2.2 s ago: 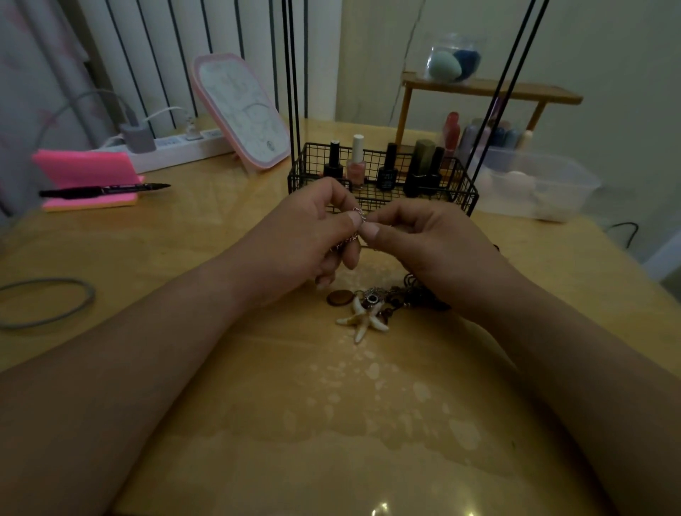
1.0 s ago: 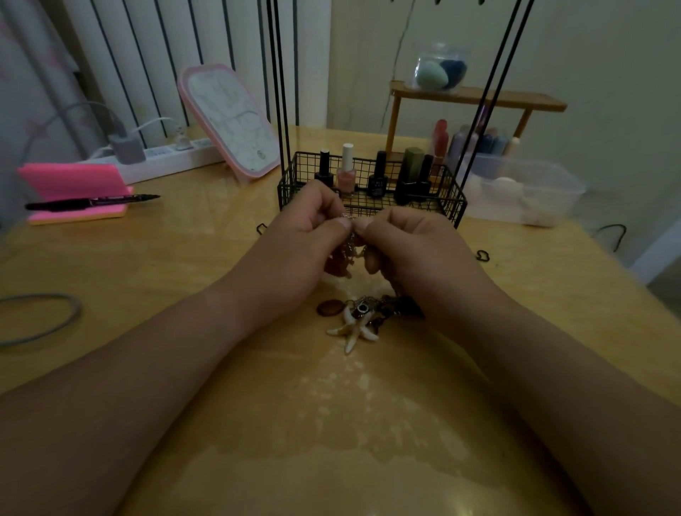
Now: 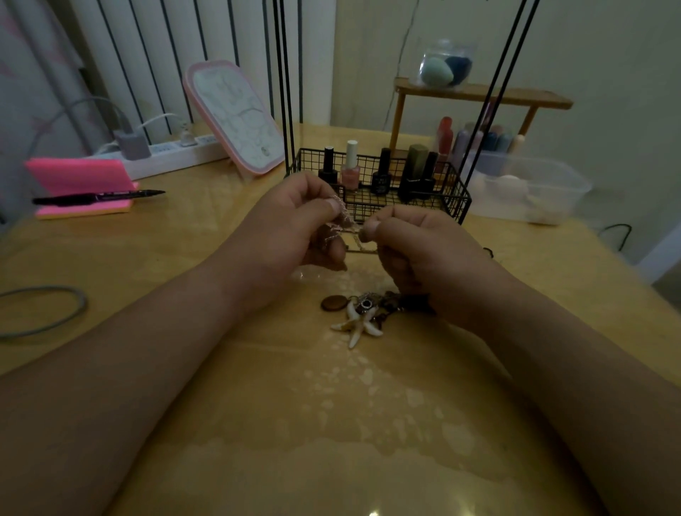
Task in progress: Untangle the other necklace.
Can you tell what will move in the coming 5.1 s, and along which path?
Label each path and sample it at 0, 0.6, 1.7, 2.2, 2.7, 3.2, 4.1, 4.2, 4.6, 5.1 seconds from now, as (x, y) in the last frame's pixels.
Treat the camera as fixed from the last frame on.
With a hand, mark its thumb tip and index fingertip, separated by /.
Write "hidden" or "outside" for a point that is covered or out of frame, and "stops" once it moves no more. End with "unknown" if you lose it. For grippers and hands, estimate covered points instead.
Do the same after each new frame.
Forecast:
thin metal chain necklace: (344, 225) (352, 227) (359, 236) (346, 220) (338, 218) (341, 244) (361, 214) (369, 220) (375, 253) (366, 245)
left hand: (337, 206)/(340, 209) (341, 221)/(353, 214) (357, 193)/(356, 229) (335, 203)/(322, 200) (328, 194)/(340, 207) (337, 208)/(344, 220) (336, 215)/(363, 229) (339, 216)/(351, 240) (358, 235)/(355, 230) (347, 234)/(350, 247)
right hand: (369, 230)/(367, 241) (353, 228)/(351, 223) (374, 224)/(375, 229) (376, 220)/(362, 240) (365, 229)/(373, 257) (361, 226)/(358, 248) (404, 203)/(393, 221) (401, 204)/(387, 224) (393, 194)/(366, 233) (388, 210)/(363, 222)

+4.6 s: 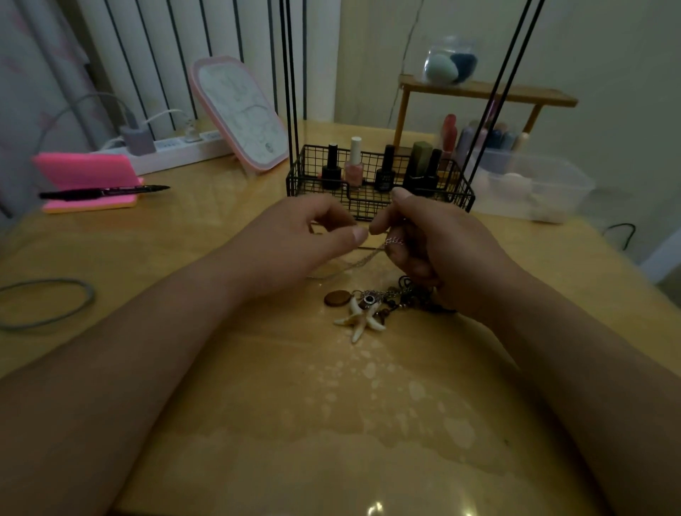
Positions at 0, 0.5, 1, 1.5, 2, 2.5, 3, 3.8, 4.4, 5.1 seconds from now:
thin metal chain necklace: (379, 249) (370, 240) (378, 237) (364, 227) (359, 223) (363, 226) (361, 228) (364, 224) (365, 237) (364, 227)
left hand: (362, 230)/(359, 225) (351, 229)/(355, 242) (318, 203)/(305, 229) (360, 231)/(373, 215) (349, 217)/(356, 226) (352, 226)/(358, 235) (350, 223)/(354, 233) (361, 226)/(363, 229) (360, 234)/(363, 238) (354, 228)/(355, 233)
right hand: (398, 190)/(370, 228) (392, 206)/(368, 218) (388, 247)/(369, 221) (372, 232)/(371, 216) (371, 229)/(371, 220) (373, 229)/(369, 227) (367, 237)/(365, 236) (373, 228)/(367, 233) (363, 242)/(363, 245) (363, 233)/(365, 235)

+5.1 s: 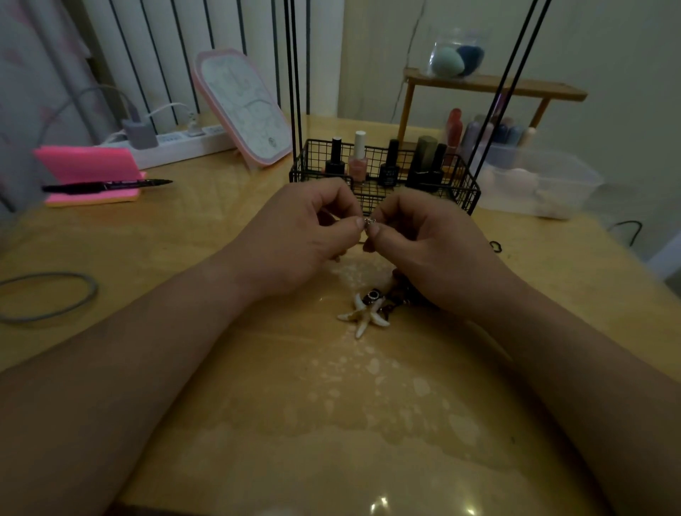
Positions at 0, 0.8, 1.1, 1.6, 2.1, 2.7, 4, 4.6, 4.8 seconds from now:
thin metal chain necklace: (368, 222) (366, 235) (368, 235) (366, 235) (363, 238) (360, 238) (365, 234) (373, 221) (372, 227)
left hand: (358, 223)/(359, 228) (363, 237)/(360, 239) (361, 229)/(363, 233) (356, 232)/(356, 236) (352, 228)/(354, 233) (352, 229)/(348, 236) (354, 226)/(357, 234) stops
right hand: (367, 228)/(369, 230) (370, 232)/(371, 238) (377, 227)/(374, 230) (365, 238)/(369, 237) (369, 237)/(371, 230) (371, 227)/(375, 229) (370, 236)/(367, 220) (389, 210)/(379, 221) (384, 224)/(382, 228)

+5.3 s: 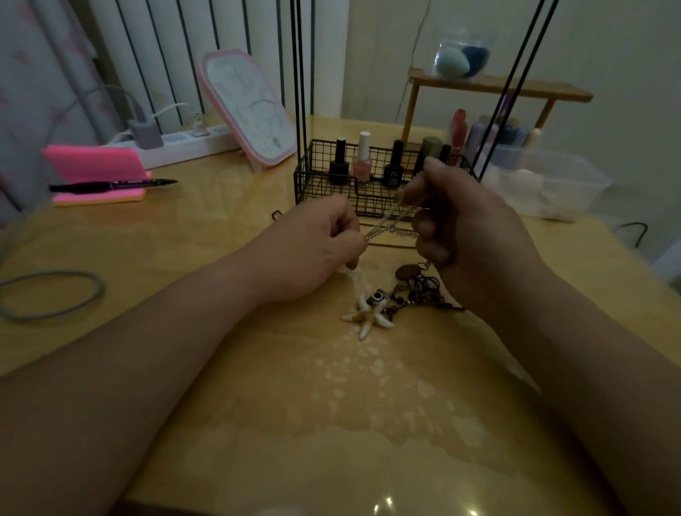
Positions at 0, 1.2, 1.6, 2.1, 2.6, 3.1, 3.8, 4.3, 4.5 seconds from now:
thin metal chain necklace: (384, 227) (381, 226) (370, 214) (370, 229) (378, 220) (378, 221) (368, 231) (381, 220) (378, 219)
left hand: (359, 237)/(356, 242) (369, 212)/(373, 228) (343, 181)/(347, 200) (333, 193)/(317, 219) (372, 222)/(370, 234) (369, 226)/(376, 227) (358, 225)/(351, 223) (373, 227)/(378, 224) (366, 221)/(367, 226)
right hand: (428, 165)/(411, 190) (403, 172)/(385, 186) (382, 214)/(377, 228) (387, 225)/(377, 230) (389, 215)/(384, 215) (393, 222)/(387, 213) (381, 228)/(378, 227) (395, 207)/(383, 225) (393, 207)/(385, 224)

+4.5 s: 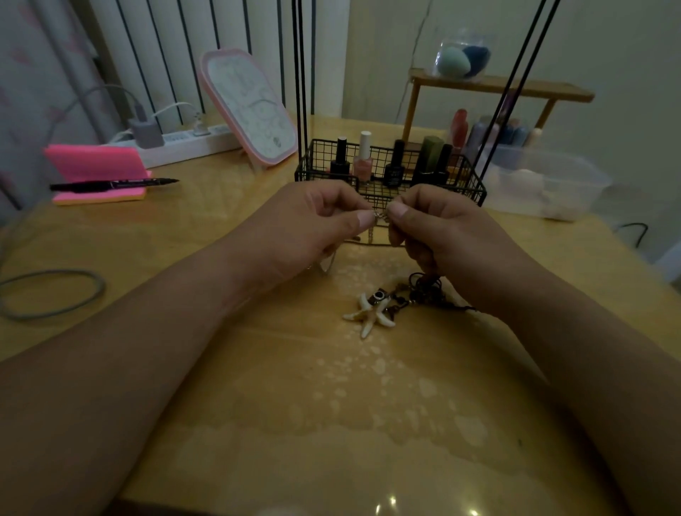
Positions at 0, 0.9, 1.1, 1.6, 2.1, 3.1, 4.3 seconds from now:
thin metal chain necklace: (380, 218) (383, 228) (380, 227) (369, 238) (369, 245) (376, 226) (379, 223)
left hand: (368, 220)/(369, 225) (367, 215)/(363, 244) (361, 226)/(367, 249) (364, 236)/(367, 238) (358, 223)/(354, 223) (372, 227)/(378, 218) (370, 219)/(375, 234)
right hand: (394, 207)/(387, 223) (389, 229)/(388, 228) (390, 219)/(387, 216) (377, 228)/(375, 221) (380, 231)/(376, 227) (375, 230)/(371, 240) (384, 219)/(387, 225)

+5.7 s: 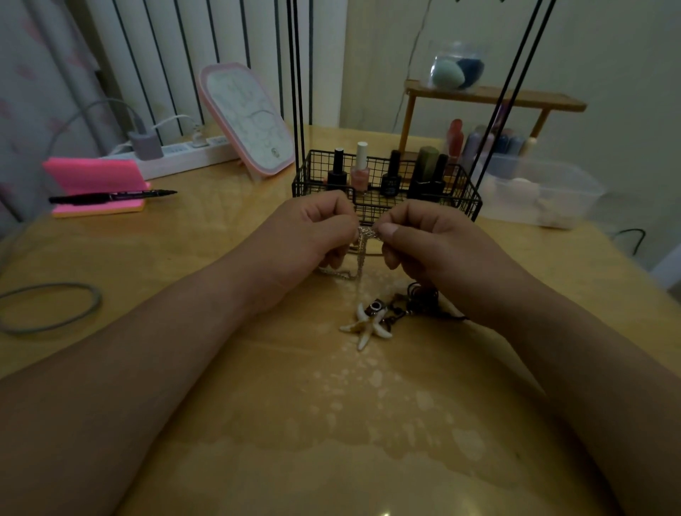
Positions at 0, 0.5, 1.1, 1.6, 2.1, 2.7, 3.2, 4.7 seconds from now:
thin metal chain necklace: (364, 237) (359, 240) (357, 248) (361, 244) (363, 242) (352, 225) (369, 227) (369, 212)
left hand: (354, 232)/(351, 240) (357, 233)/(354, 234) (350, 225)/(355, 240) (354, 236)/(355, 227) (352, 242)/(374, 236) (343, 222)/(355, 249) (357, 229)/(354, 244) (363, 230)/(367, 229)
right hand: (384, 227)/(376, 237) (377, 232)/(373, 239) (368, 244)/(370, 242) (367, 240)/(369, 247) (408, 196)/(399, 219) (426, 204)/(440, 214) (409, 190)/(374, 202) (445, 163)/(406, 190)

